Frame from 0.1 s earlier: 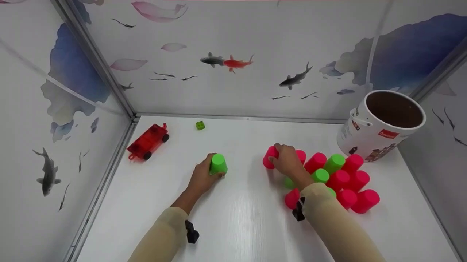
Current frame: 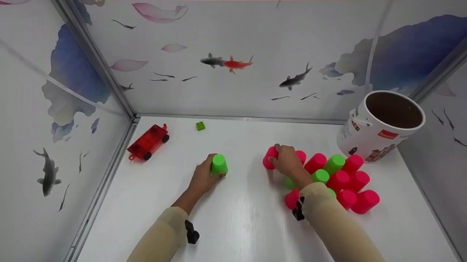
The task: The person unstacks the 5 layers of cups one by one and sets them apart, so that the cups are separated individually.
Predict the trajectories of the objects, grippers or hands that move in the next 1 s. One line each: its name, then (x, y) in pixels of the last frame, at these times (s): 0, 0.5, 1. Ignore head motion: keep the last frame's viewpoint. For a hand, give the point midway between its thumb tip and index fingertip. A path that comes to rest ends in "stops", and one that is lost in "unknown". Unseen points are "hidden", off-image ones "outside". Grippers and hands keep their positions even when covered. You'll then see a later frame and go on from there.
green plastic cup: (218, 164) (265, 175) (274, 175)
left hand: (227, 165) (272, 177) (281, 177)

